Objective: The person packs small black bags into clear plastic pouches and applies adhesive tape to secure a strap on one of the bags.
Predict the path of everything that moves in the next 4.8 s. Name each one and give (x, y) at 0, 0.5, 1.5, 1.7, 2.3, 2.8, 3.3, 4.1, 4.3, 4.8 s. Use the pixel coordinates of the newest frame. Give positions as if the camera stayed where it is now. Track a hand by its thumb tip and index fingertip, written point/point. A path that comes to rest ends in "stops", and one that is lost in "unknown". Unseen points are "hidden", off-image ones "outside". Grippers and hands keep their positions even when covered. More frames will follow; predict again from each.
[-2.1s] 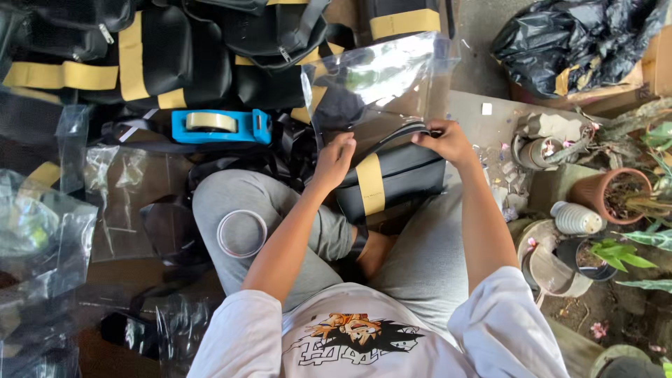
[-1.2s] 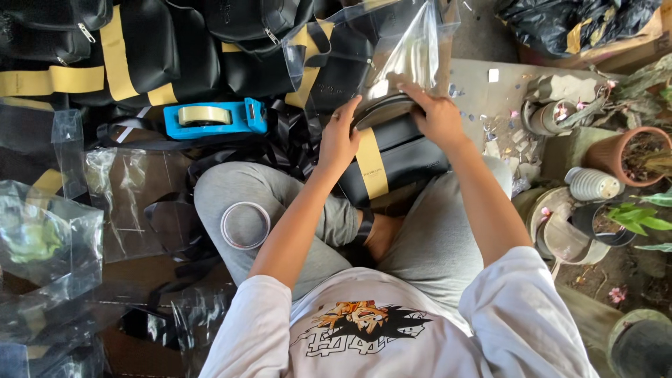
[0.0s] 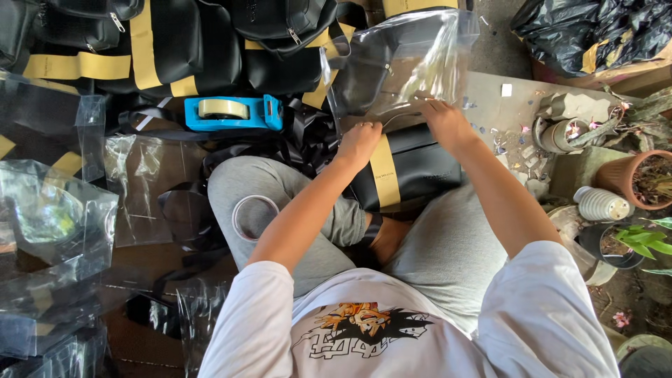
small black bag with yellow band: (405, 166) (404, 170) (400, 176) (400, 175) (401, 172) (407, 162) (403, 155) (411, 155) (409, 154) (411, 144)
clear plastic pouch: (399, 69) (403, 82) (400, 82) (404, 80) (399, 92) (404, 88) (404, 88) (414, 125) (416, 125) (413, 109)
left hand: (369, 136)/(373, 135) (369, 143)/(369, 148) (368, 139)/(366, 138) (374, 135)/(377, 134) (360, 147)/(367, 151) (365, 153)/(363, 133) (330, 139)/(343, 112) (340, 125)/(353, 130) (350, 133)/(367, 135) (336, 120)/(366, 114)
right hand: (423, 110)/(421, 110) (421, 122)/(416, 121) (423, 111)/(421, 112) (420, 110)/(418, 116) (378, 133)/(387, 131) (383, 126)/(401, 118) (403, 132)/(416, 122) (458, 129)/(466, 124) (437, 135)/(455, 127) (375, 133)/(377, 113)

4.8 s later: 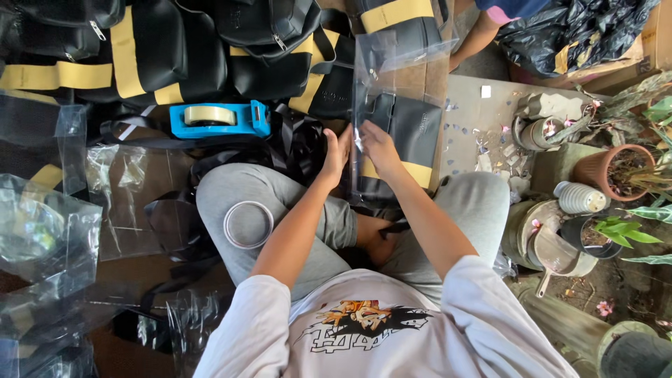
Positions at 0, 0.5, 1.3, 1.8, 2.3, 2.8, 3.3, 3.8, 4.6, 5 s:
clear plastic pouch: (399, 116) (391, 116) (386, 111) (392, 111) (385, 113) (390, 115) (391, 117) (392, 121) (394, 124) (402, 123)
left hand: (326, 127)/(354, 121) (332, 121)/(356, 114) (330, 121)/(352, 112) (332, 120)/(354, 110) (334, 119)/(353, 114) (330, 128)/(348, 117) (327, 127)/(351, 114) (334, 128)/(354, 119) (336, 127)/(349, 132) (345, 128)/(347, 137)
right hand: (364, 139)/(365, 120) (352, 153)/(351, 152) (349, 142)/(350, 136) (346, 160)/(361, 107) (341, 161)/(351, 118) (341, 158)/(348, 144) (336, 169)/(341, 169) (351, 145)/(357, 128) (410, 107)/(431, 88) (451, 123)/(449, 121)

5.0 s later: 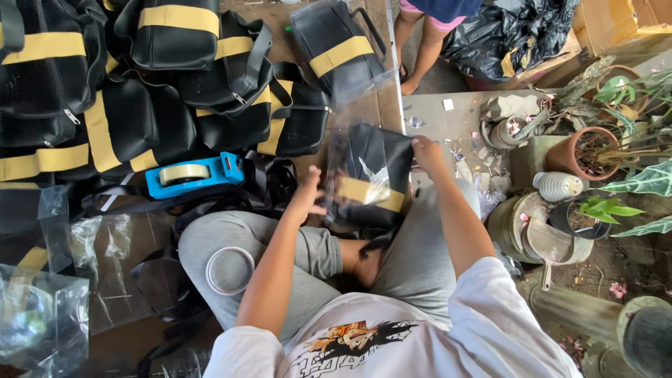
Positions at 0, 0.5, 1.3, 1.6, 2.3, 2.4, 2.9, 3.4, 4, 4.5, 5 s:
small black bag with yellow band: (372, 176) (363, 178) (362, 175) (362, 176) (362, 175) (363, 173) (362, 170) (361, 172) (357, 183) stops
clear plastic pouch: (368, 149) (363, 142) (358, 145) (358, 143) (352, 129) (353, 128) (351, 126) (352, 128) (357, 141) (352, 140) (355, 135)
left hand: (314, 164)/(319, 171) (329, 188)/(297, 152) (294, 168)/(295, 163) (296, 168)/(292, 165) (303, 170)/(305, 162) (305, 170)/(305, 161) (308, 169)/(302, 160) (309, 179)/(304, 168) (316, 177)/(299, 159) (316, 164)/(295, 161) (306, 168)/(288, 158)
right hand: (413, 141)/(411, 139) (405, 173)/(414, 175) (306, 194)/(305, 155) (312, 166)/(312, 163) (311, 162)/(315, 164) (310, 162)/(315, 160) (305, 161)/(312, 163) (404, 140)/(416, 125) (386, 169)/(401, 158) (390, 152)/(403, 148) (396, 150)/(396, 144)

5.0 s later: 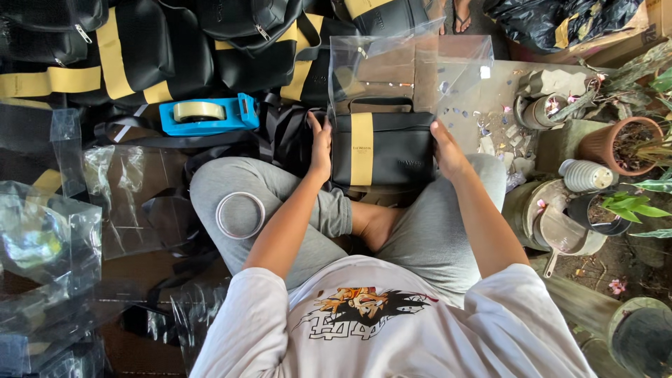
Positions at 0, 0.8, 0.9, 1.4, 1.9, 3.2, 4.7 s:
small black bag with yellow band: (382, 149) (385, 124) (380, 119) (381, 136) (378, 140) (385, 150) (374, 120)
clear plastic pouch: (386, 97) (402, 74) (399, 67) (383, 88) (377, 98) (385, 142) (374, 113)
left hand: (327, 127)/(309, 113) (349, 99)/(328, 81) (351, 93)/(325, 70) (344, 102)/(317, 89) (315, 108)/(329, 89) (348, 142)/(327, 136) (342, 135)/(346, 153)
right hand: (431, 119)/(430, 112) (422, 102)/(439, 97) (417, 101)/(436, 94) (419, 88)/(444, 64) (444, 88)/(439, 66) (439, 120)/(440, 118) (429, 124)/(430, 124)

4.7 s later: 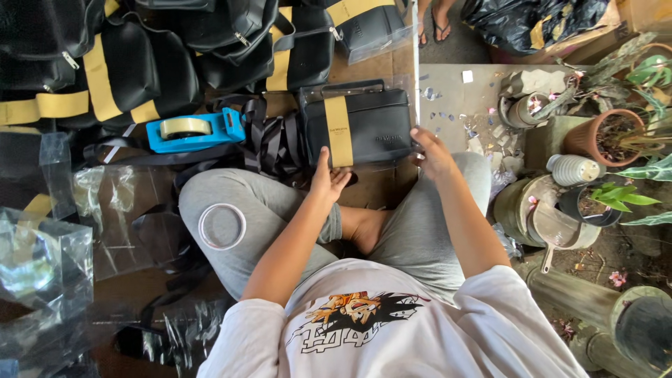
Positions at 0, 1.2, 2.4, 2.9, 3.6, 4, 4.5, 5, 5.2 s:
small black bag with yellow band: (357, 128) (356, 123) (355, 121) (354, 120) (351, 117) (358, 120) (387, 91) (387, 99) (376, 130)
clear plastic pouch: (357, 122) (356, 117) (354, 115) (353, 114) (350, 112) (358, 115) (383, 83) (384, 95) (375, 126)
left hand: (327, 145)/(333, 163) (330, 145)/(341, 162) (331, 145)/(343, 158) (336, 143)/(336, 153) (308, 141)/(301, 152) (297, 134)/(308, 146) (253, 133)/(258, 135) (329, 141)/(278, 105) (325, 131)/(304, 107)
right hand: (410, 129)/(412, 129) (409, 126)/(415, 128) (413, 121)/(434, 115) (410, 121)/(419, 122) (404, 122)/(407, 125) (414, 117)/(417, 113) (456, 114)/(430, 119) (461, 113)/(440, 116) (446, 130)/(434, 118)

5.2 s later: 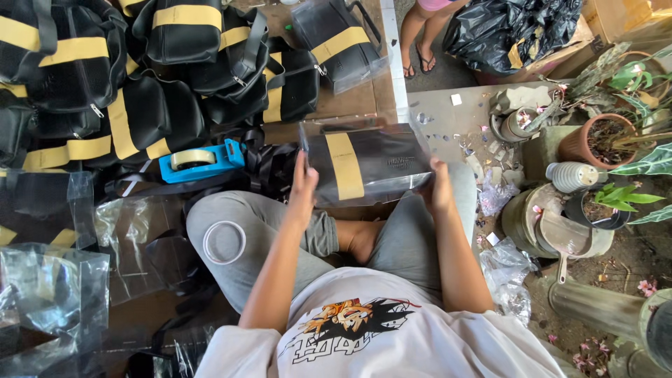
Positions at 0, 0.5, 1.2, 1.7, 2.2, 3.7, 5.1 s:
small black bag with yellow band: (368, 163) (358, 168) (359, 191) (355, 185) (356, 180) (356, 178) (336, 185)
clear plastic pouch: (365, 160) (357, 164) (359, 191) (355, 185) (356, 180) (356, 178) (335, 182)
left hand: (319, 167)/(300, 149) (316, 161)/(296, 154) (330, 188)/(304, 174) (325, 176)/(287, 167) (343, 200)/(341, 170) (332, 195)/(329, 177) (292, 219)/(266, 189)
right hand: (433, 157)/(421, 148) (430, 161)/(420, 145) (409, 168)/(412, 191) (389, 167)/(412, 137) (373, 196)/(359, 170) (397, 169)/(406, 147) (409, 183)/(395, 167)

